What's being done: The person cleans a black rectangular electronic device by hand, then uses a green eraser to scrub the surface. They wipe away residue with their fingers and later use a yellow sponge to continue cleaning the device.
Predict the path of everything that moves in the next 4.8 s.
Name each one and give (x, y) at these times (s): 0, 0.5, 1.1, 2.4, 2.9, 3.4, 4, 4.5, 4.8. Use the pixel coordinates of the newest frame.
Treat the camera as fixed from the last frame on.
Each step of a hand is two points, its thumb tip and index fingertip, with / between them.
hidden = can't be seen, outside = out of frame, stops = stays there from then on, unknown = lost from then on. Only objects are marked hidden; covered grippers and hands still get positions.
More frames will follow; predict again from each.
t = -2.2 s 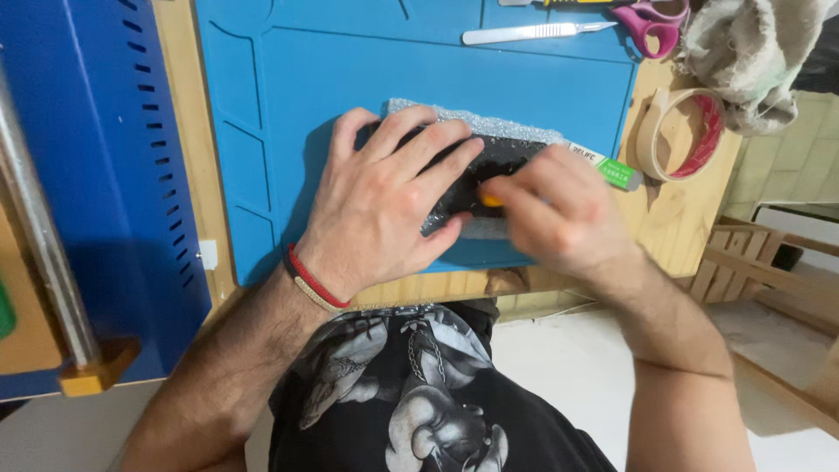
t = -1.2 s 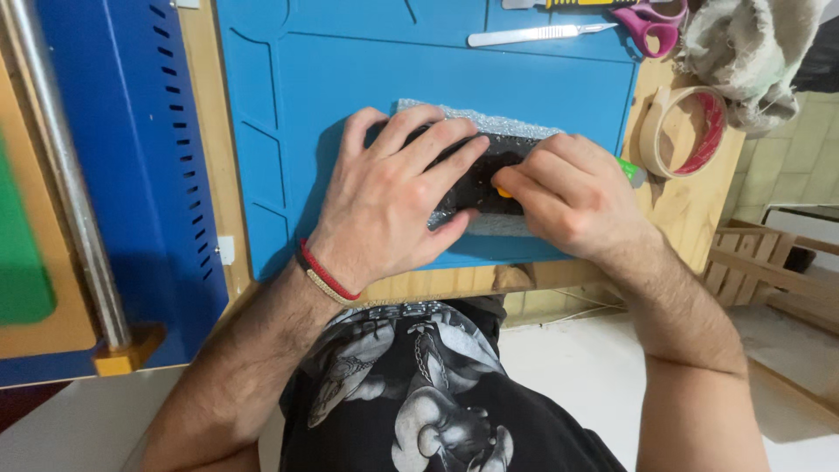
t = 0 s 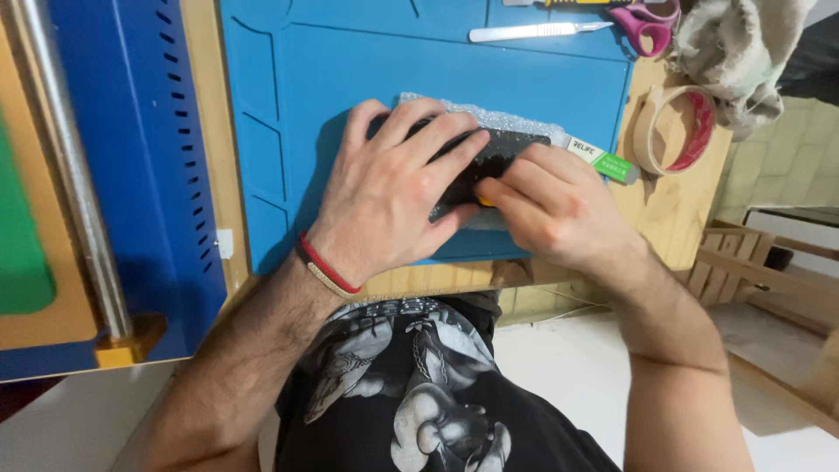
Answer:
yellow plastic scraper: (486, 201) (533, 201) (520, 200) (526, 207) (525, 211) (528, 209) (521, 211) (517, 212) (513, 212)
left hand: (468, 205)/(481, 136) (473, 216)/(476, 139) (471, 202)/(476, 139) (483, 203)/(498, 155) stops
right hand: (501, 177)/(489, 190) (548, 172)/(524, 186) (551, 182)/(511, 185) (551, 185)/(523, 191) (550, 189)/(523, 195) (560, 189)/(527, 192) (549, 190)/(521, 197) (537, 199)/(519, 197) (531, 191)/(517, 196)

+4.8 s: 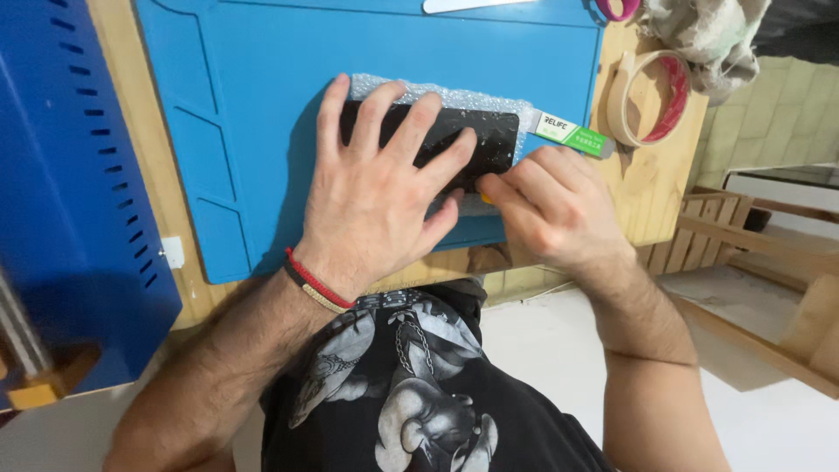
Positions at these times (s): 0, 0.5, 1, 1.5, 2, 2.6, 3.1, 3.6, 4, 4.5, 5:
yellow plastic scraper: (486, 198) (494, 199) (496, 199) (488, 204) (505, 199) (488, 195) (492, 197) (493, 199) (495, 201) (498, 198) (492, 200)

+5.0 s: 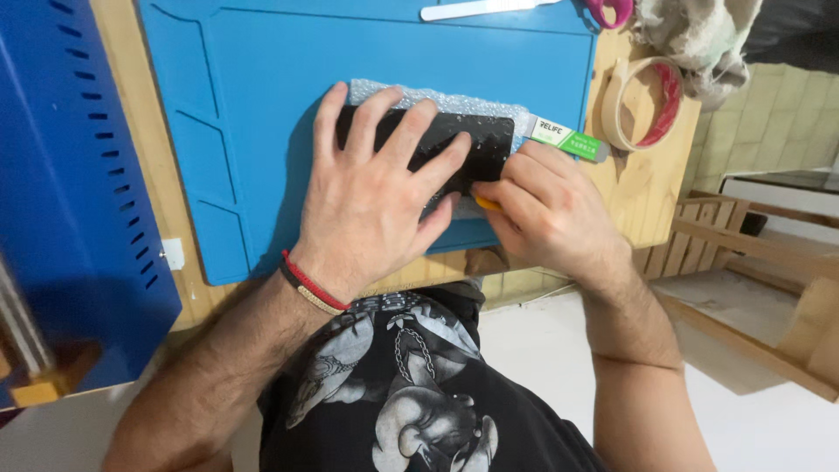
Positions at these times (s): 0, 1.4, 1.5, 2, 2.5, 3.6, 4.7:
yellow plastic scraper: (486, 202) (497, 205) (508, 207) (505, 207) (493, 204) (550, 191) (500, 185)
right hand: (490, 185)/(484, 193) (498, 188)/(493, 196) (504, 192)/(507, 198) (501, 192)/(509, 200) (494, 188)/(491, 196) (543, 173)/(534, 172) (529, 166)/(490, 178)

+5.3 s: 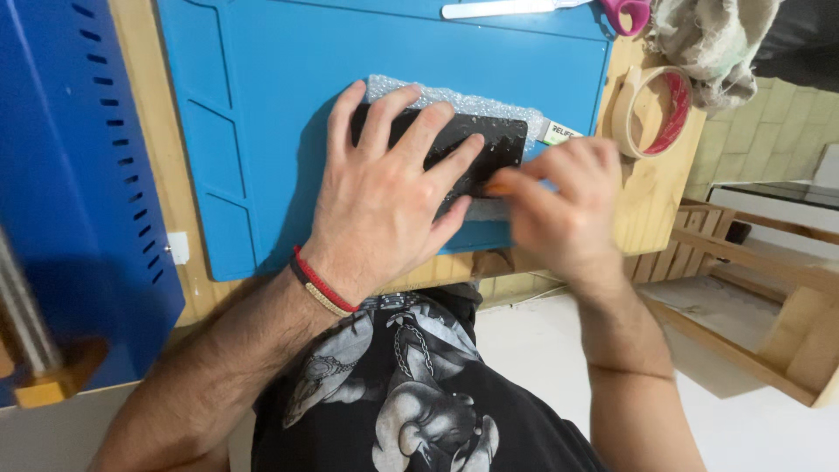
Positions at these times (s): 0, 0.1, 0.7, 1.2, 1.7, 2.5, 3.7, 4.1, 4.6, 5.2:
right hand: (529, 166)/(493, 182) (524, 168)/(487, 182) (524, 160)/(496, 174) (536, 154)/(503, 170) (514, 173)/(495, 187) (496, 177)/(488, 194) (488, 184)/(491, 187) (477, 182)/(483, 191) (481, 188)/(490, 195) (491, 187)/(495, 196)

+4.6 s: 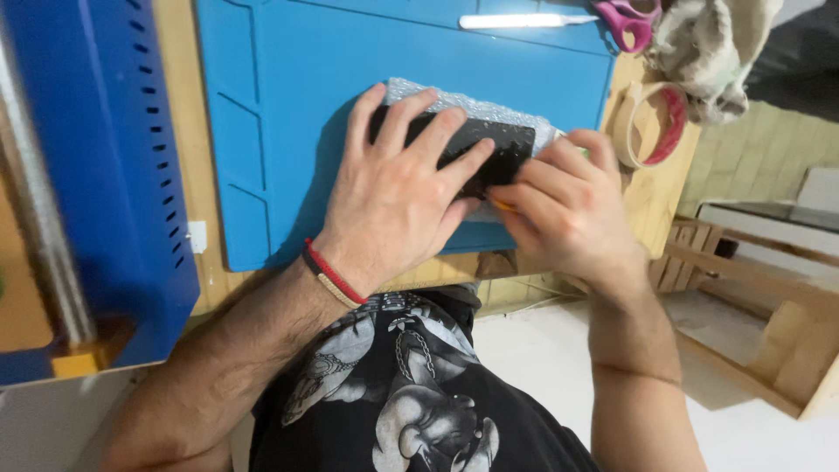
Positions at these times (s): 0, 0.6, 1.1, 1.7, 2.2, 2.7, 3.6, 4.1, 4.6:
yellow plastic scraper: (503, 205) (504, 206) (512, 209) (501, 208) (502, 212) (530, 204) (516, 206) (520, 210) (566, 101)
left hand: (476, 204)/(487, 145) (472, 197)/(488, 144) (473, 198)/(486, 144) (473, 197)/(489, 144) (473, 198)/(488, 144) (472, 197)/(485, 144) (457, 194)/(490, 142) (442, 219)/(453, 146) (437, 141)/(443, 158)
right hand: (491, 189)/(499, 197) (500, 189)/(503, 198) (504, 188)/(510, 200) (495, 192)/(501, 197) (492, 193)/(496, 200) (515, 183)/(529, 195) (501, 190)/(509, 193) (514, 209)/(512, 200) (590, 114)/(593, 83)

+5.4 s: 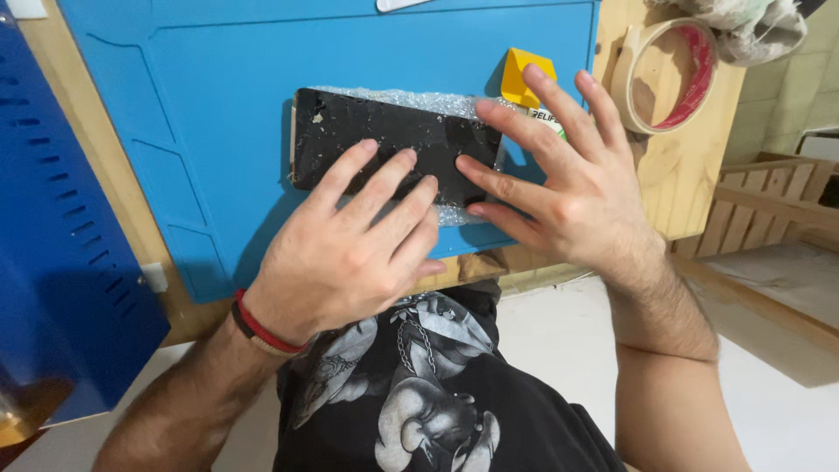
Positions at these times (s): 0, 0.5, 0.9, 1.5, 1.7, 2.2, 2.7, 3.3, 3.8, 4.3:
black phone screen panel: (396, 149) (396, 152) (394, 159) (393, 161) (394, 161) (395, 159) (395, 161) (402, 158) (418, 160) (377, 179)
left hand: (461, 261)/(421, 212) (442, 276)/(465, 209) (447, 303)/(448, 211) (451, 312)/(487, 207) (435, 293)/(453, 207) (435, 303)/(423, 194) (456, 323)/(421, 199) (431, 205)/(434, 79) (445, 213)/(386, 142) (359, 110)/(357, 78)
right hand: (463, 205)/(459, 163) (467, 207)/(456, 161) (472, 205)/(459, 162) (474, 206)/(456, 162) (472, 210)/(458, 162) (472, 209)/(457, 162) (471, 209)/(461, 163) (477, 201)/(466, 163) (598, 169)/(562, 117) (419, 141)/(429, 159)

